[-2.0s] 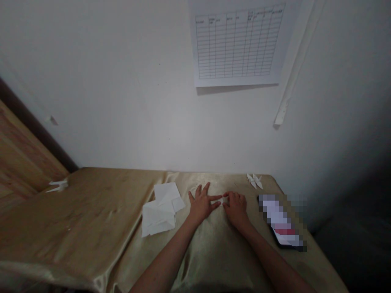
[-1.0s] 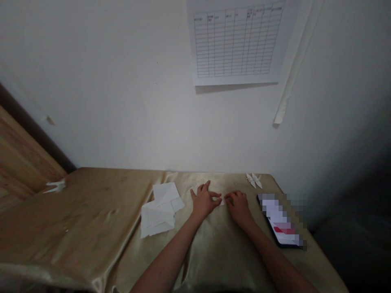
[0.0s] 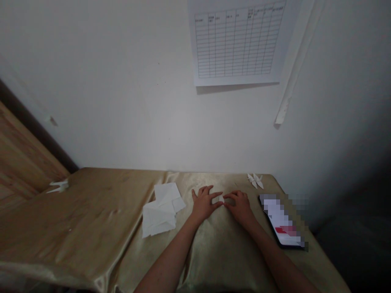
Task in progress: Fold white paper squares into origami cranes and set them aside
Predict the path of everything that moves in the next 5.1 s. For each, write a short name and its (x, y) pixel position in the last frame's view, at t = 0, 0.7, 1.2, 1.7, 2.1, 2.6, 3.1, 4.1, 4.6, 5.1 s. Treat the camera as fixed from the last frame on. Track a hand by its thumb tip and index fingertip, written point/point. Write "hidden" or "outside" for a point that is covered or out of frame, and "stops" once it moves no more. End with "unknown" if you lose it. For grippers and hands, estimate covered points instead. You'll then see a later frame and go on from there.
left hand: (222, 203)/(222, 193) (222, 203)/(222, 193) (222, 203)/(221, 195) (222, 203)/(223, 195) (222, 203)/(221, 196) (220, 203)/(220, 203) stops
right hand: (226, 203)/(224, 197) (226, 203)/(224, 197) (226, 203)/(224, 197) (226, 203)/(224, 197) (226, 203)/(224, 197) (226, 203)/(222, 200) (225, 203)/(222, 203) stops

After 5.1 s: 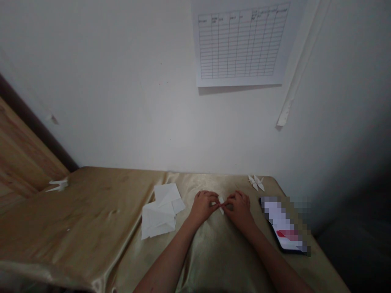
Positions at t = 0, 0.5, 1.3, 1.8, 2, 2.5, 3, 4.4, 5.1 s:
white origami paper crane: (222, 203) (221, 203) (222, 199) (229, 195) (224, 199) (224, 205) stops
left hand: (220, 206)/(221, 206) (220, 206)/(218, 203) (218, 203)/(220, 203) (218, 200)/(217, 193) (215, 201)/(216, 193) (218, 204)/(218, 202) (222, 209)/(220, 203) (218, 207)/(221, 205) (221, 207)/(222, 207)
right hand: (223, 206)/(223, 205) (225, 204)/(222, 201) (224, 201)/(224, 203) (231, 198)/(230, 199) (229, 201)/(228, 203) (226, 202)/(223, 203) (226, 204)/(223, 200) (226, 205)/(225, 207) (228, 207)/(224, 208)

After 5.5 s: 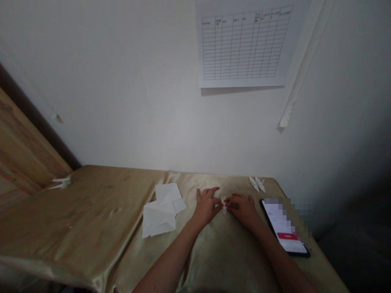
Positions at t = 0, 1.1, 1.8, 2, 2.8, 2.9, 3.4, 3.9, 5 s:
left hand: (221, 208)/(223, 208) (222, 209)/(223, 206) (222, 208)/(223, 205) (222, 208)/(223, 205) (221, 207)/(223, 198) (222, 207)/(224, 199) (221, 202)/(222, 196) (225, 203)/(225, 199) (222, 204)/(225, 202)
right hand: (230, 208)/(225, 207) (227, 207)/(226, 206) (228, 207)/(228, 206) (228, 207)/(228, 204) (227, 204)/(225, 201) (226, 204)/(224, 202) (225, 206)/(222, 196) (226, 202)/(226, 199) (227, 202)/(226, 202)

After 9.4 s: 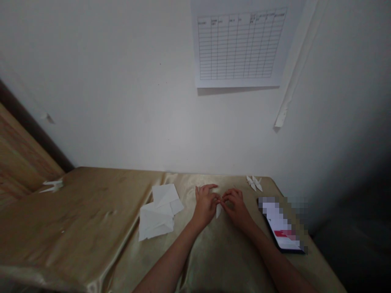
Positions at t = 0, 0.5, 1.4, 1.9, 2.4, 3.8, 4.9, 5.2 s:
white origami paper crane: (219, 208) (221, 205) (222, 206) (220, 200) (224, 195) (222, 206) stops
left hand: (218, 200)/(222, 201) (219, 199)/(220, 198) (220, 203)/(221, 202) (215, 195)/(215, 195) (219, 199)/(219, 198) (218, 206)/(218, 205) stops
right hand: (221, 201)/(221, 204) (225, 198)/(223, 200) (223, 201)/(222, 202) (224, 199)/(226, 200) (228, 196)/(227, 198) (225, 204)/(225, 207) (228, 206)/(228, 208) (228, 206)/(229, 207)

